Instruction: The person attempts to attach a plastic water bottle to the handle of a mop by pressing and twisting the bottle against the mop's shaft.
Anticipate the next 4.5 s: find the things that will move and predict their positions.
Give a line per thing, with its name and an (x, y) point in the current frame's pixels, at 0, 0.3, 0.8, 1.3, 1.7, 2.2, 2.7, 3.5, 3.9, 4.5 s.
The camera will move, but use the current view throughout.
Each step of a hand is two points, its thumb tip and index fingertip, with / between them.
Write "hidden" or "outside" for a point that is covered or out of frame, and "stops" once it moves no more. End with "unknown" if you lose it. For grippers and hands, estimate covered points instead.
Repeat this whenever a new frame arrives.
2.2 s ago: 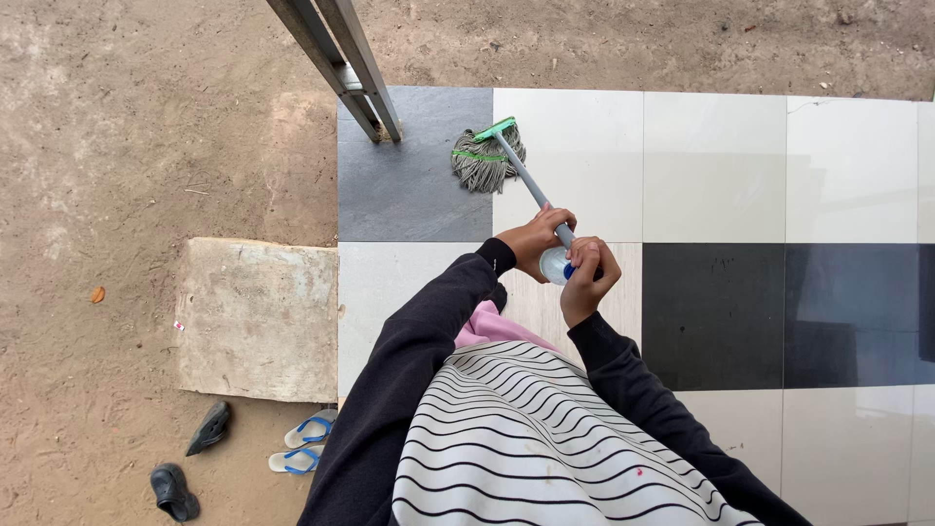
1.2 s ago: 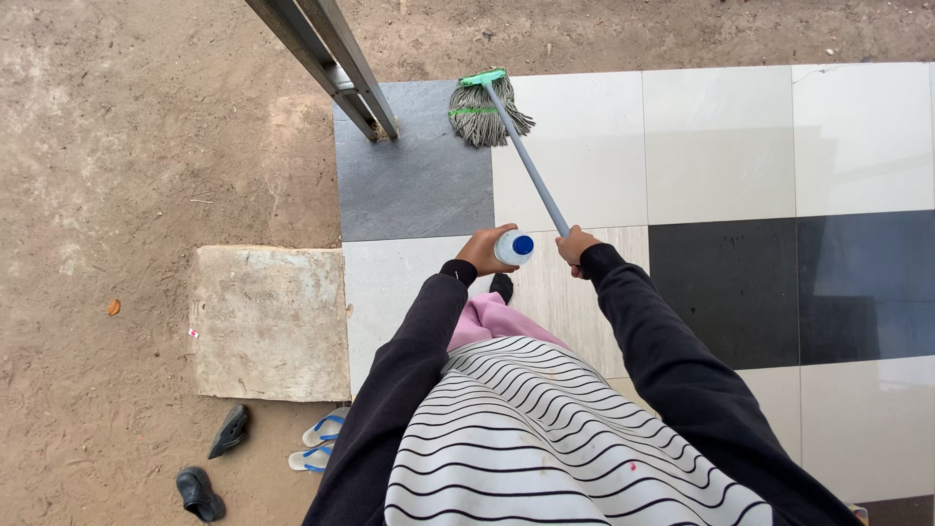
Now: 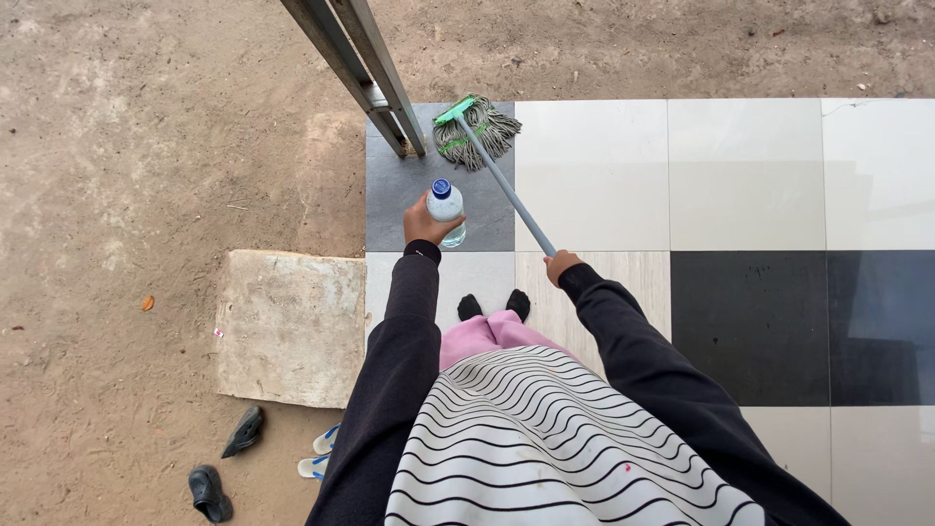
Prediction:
string mop with grey handle and green head: (485, 158) (503, 215) (510, 203) (520, 193) (557, 268) (549, 159) (584, 259) (608, 224) (621, 210) (641, 239)
clear plastic water bottle: (446, 210) (443, 215) (452, 231) (447, 236) (453, 231) (454, 239) (448, 235) (473, 233) (487, 219) (500, 220)
blue bottle cap: (441, 187) (438, 190) (442, 210) (441, 216) (450, 213) (448, 220) (442, 217) (465, 215) (480, 200) (491, 203)
left hand: (463, 218)/(442, 192) (461, 219)/(439, 195) (470, 235)/(446, 215) (464, 243)/(442, 224) (471, 239)/(449, 220) (468, 248)/(449, 222) (465, 242)/(443, 223) (489, 240)/(468, 218) (503, 229)/(483, 204) (515, 229)/(493, 209)
right hand: (542, 254)/(560, 262) (607, 336)/(625, 344) (594, 314)/(608, 328) (613, 304)/(628, 322) (649, 417)/(665, 438) (585, 266)/(599, 289) (660, 422)/(674, 446) (663, 367)/(672, 390) (663, 346)/(673, 369) (701, 397)/(713, 420)

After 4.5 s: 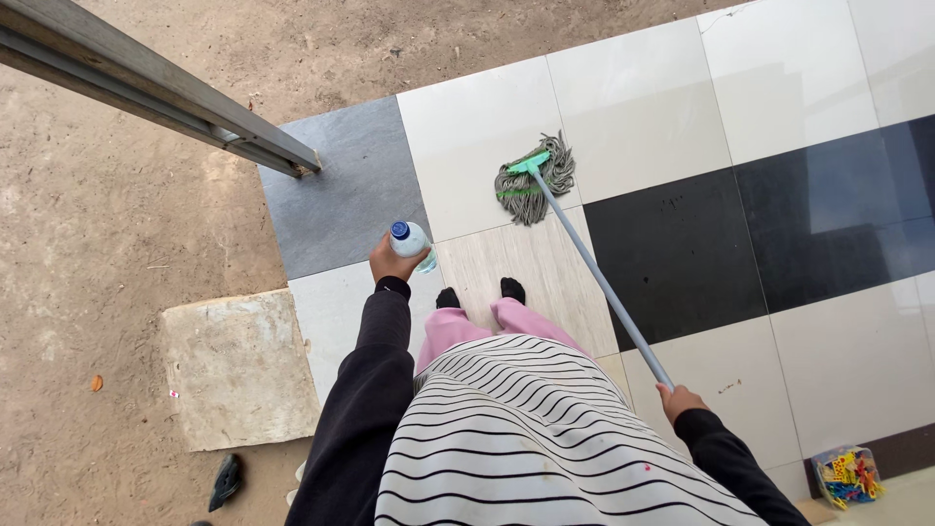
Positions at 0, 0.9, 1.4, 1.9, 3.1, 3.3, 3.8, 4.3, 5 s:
string mop with grey handle and green head: (567, 226) (555, 200) (539, 142) (524, 138) (563, 99) (604, 88) (632, 97) (567, 109) (644, 77)
clear plastic water bottle: (412, 244) (439, 213) (440, 163) (442, 148) (615, 121) (658, 110) (726, 128) (647, 140) (708, 128)
blue bottle cap: (399, 229) (428, 197) (430, 143) (431, 119) (630, 119) (673, 105) (751, 124) (665, 140) (730, 125)
left hand: (428, 250)/(403, 235) (457, 219)/(429, 199) (459, 175)/(435, 143) (464, 159)/(436, 123) (619, 146)/(628, 95) (663, 140)/(675, 85) (714, 156)/(745, 109) (648, 162)/(656, 121) (703, 146)/(722, 105)
right hand: (652, 375)/(671, 394) (642, 324)/(663, 336) (594, 203)/(605, 201) (586, 215)/(602, 210) (634, 17)/(644, 59) (684, 7)/(696, 45) (834, 26)/(830, 60) (704, 55)/(715, 82) (783, 47)/(786, 71)

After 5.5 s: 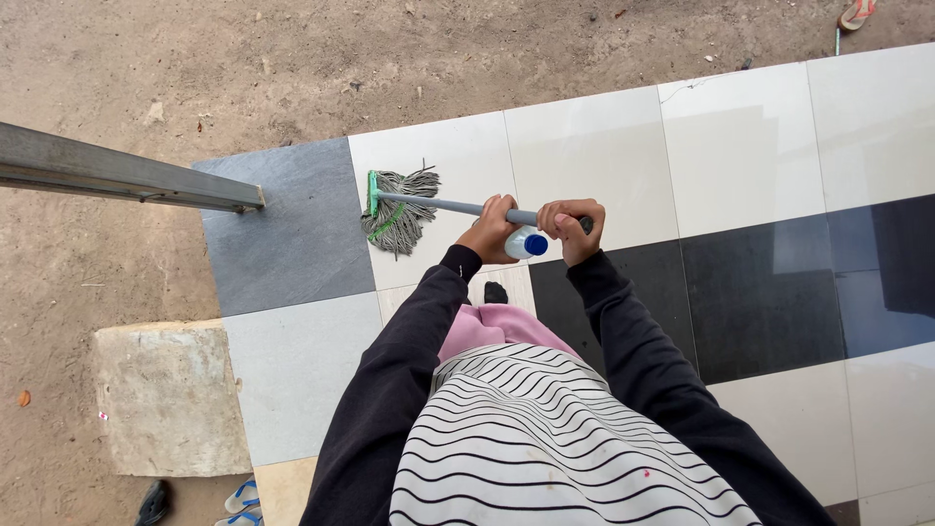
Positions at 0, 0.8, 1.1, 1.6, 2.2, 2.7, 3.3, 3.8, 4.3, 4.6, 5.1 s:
string mop with grey handle and green head: (435, 203) (521, 123) (421, 170) (534, 146) (452, 174) (482, 192) (521, 190) (388, 265) (446, 235) (472, 215) (526, 194)
clear plastic water bottle: (522, 243) (590, 176) (506, 230) (596, 224) (540, 240) (569, 257) (579, 267) (484, 299) (534, 273) (549, 263) (551, 243)
blue bottle cap: (536, 244) (610, 171) (519, 227) (607, 221) (552, 235) (577, 251) (592, 265) (497, 297) (545, 268) (559, 260) (562, 235)
left hand: (522, 257)/(519, 233) (580, 202)/(602, 161) (501, 243)/(509, 214) (596, 240)/(598, 209) (534, 258)/(543, 227) (569, 276)/(564, 246) (579, 280)/(581, 255) (487, 303)/(491, 285) (538, 292)/(535, 265) (555, 277)/(551, 249) (564, 252)/(571, 226)
right hand: (561, 218)/(566, 238) (650, 125)/(649, 140) (555, 196)/(555, 219) (626, 200)/(622, 223) (597, 214)/(594, 227) (603, 235)/(602, 262) (604, 262)/(611, 276) (525, 262)/(535, 283) (557, 243)/(566, 271) (554, 241)/(564, 268) (517, 260)/(530, 253)

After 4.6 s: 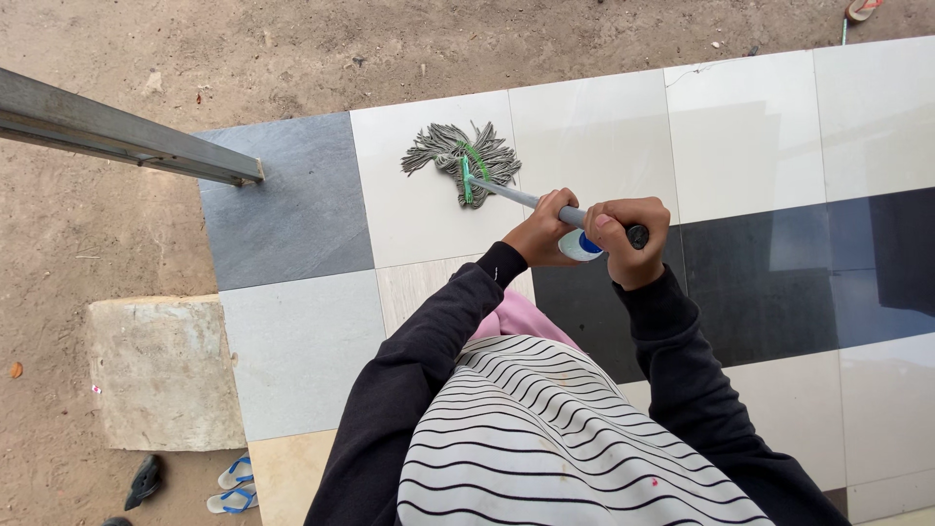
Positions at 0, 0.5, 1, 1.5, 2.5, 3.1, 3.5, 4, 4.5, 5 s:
string mop with grey handle and green head: (508, 193) (560, 175) (554, 159) (583, 161) (651, 197) (643, 203) (627, 195) (627, 188) (630, 197) (631, 205)
clear plastic water bottle: (579, 245) (579, 226) (579, 209) (595, 229) (696, 214) (696, 220) (691, 206) (711, 214) (744, 190) (748, 157)
blue bottle cap: (589, 243) (591, 219) (592, 198) (609, 200) (706, 183) (716, 181) (689, 166) (624, 168) (613, 190) (611, 188)
left hand: (584, 260)/(581, 232) (588, 237)/(598, 210) (590, 228)/(593, 185) (615, 225)/(622, 184) (734, 199)/(707, 179) (715, 207)/(725, 170) (703, 179)/(684, 164) (638, 176)/(629, 170) (628, 176)/(627, 183) (625, 179)/(625, 183)
right hand: (602, 218)/(611, 245) (557, 238)/(569, 232) (549, 206)/(579, 191) (567, 248)/(597, 212) (670, 224)/(710, 194) (670, 235)/(704, 203) (663, 216)/(711, 187) (687, 223)/(733, 183) (725, 201)/(760, 156) (732, 171)/(763, 125)

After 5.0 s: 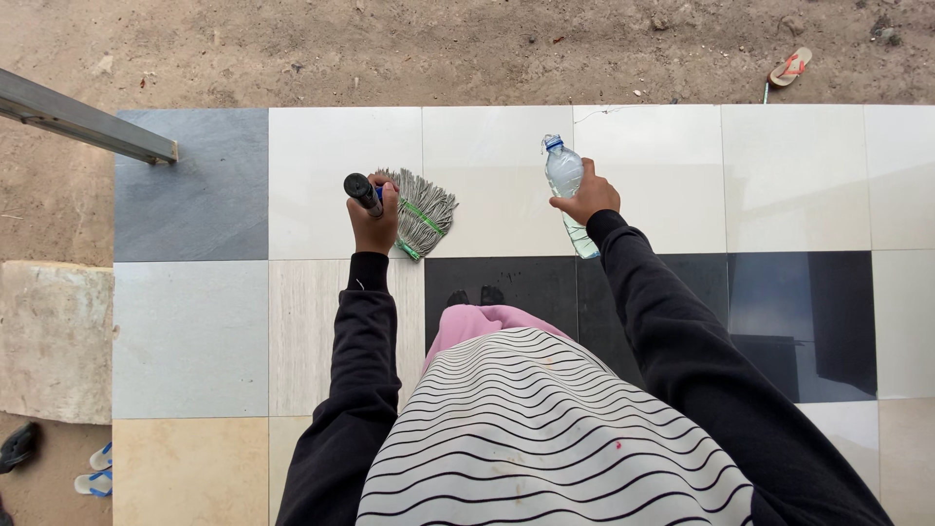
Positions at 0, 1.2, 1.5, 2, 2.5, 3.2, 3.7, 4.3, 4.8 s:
string mop with grey handle and green head: (402, 212) (407, 205) (404, 207) (388, 225) (396, 233) (396, 237) (391, 235) (403, 150) (422, 210)
clear plastic water bottle: (570, 190) (472, 202) (457, 207) (440, 235) (425, 198) (446, 216) (447, 224) (406, 256) (371, 428)
blue bottle cap: (377, 191) hidden hidden (405, 199) (389, 169) (399, 171) (402, 175) (396, 249) (349, 442)
left hand: (391, 185)/(396, 189) (460, 186)/(447, 154) (437, 187)/(425, 158) (409, 198)/(410, 190) (404, 167)/(387, 177) (410, 173)/(399, 163) (407, 186)/(397, 151) (423, 155)/(443, 148) (484, 176)/(475, 145)
right hand: (554, 201)/(585, 160) (460, 229)/(475, 172) (456, 228)/(462, 174) (427, 262)/(433, 200) (425, 224)/(432, 158) (436, 249)/(427, 176) (452, 250)/(432, 195) (408, 304)/(386, 230) (402, 451)/(319, 441)

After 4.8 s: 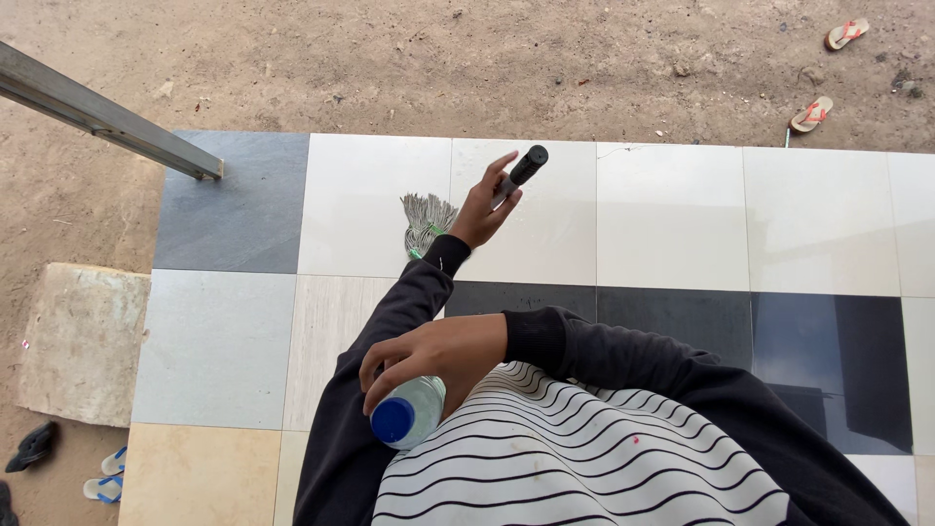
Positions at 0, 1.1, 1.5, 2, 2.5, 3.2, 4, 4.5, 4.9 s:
string mop with grey handle and green head: (460, 219) (470, 249) (489, 235) (506, 216) (597, 224) (525, 213) (490, 193) (525, 149) (547, 108)
clear plastic water bottle: (412, 408) (427, 407) (438, 408) (454, 413) (473, 407) (473, 397) (526, 267) (518, 203) (517, 161)
blue bottle cap: (392, 419) (405, 436) (419, 431) (435, 436) (459, 428) (462, 414) (562, 255) (546, 173) (530, 133)
left hand: (520, 190)/(513, 161) (557, 215)/(546, 216) (584, 253)/(573, 242) (583, 237)/(559, 251) (637, 281)/(632, 272) (594, 213)/(586, 214) (528, 149)/(510, 142) (543, 152)/(524, 134) (540, 204)/(520, 135)
right hand: (439, 435)/(366, 413) (570, 161)/(572, 216) (576, 263)/(597, 275) (592, 249)/(577, 272) (613, 286)/(639, 295) (621, 211)/(609, 219) (533, 285)/(529, 263) (525, 202)/(525, 183) (500, 157)/(511, 140)

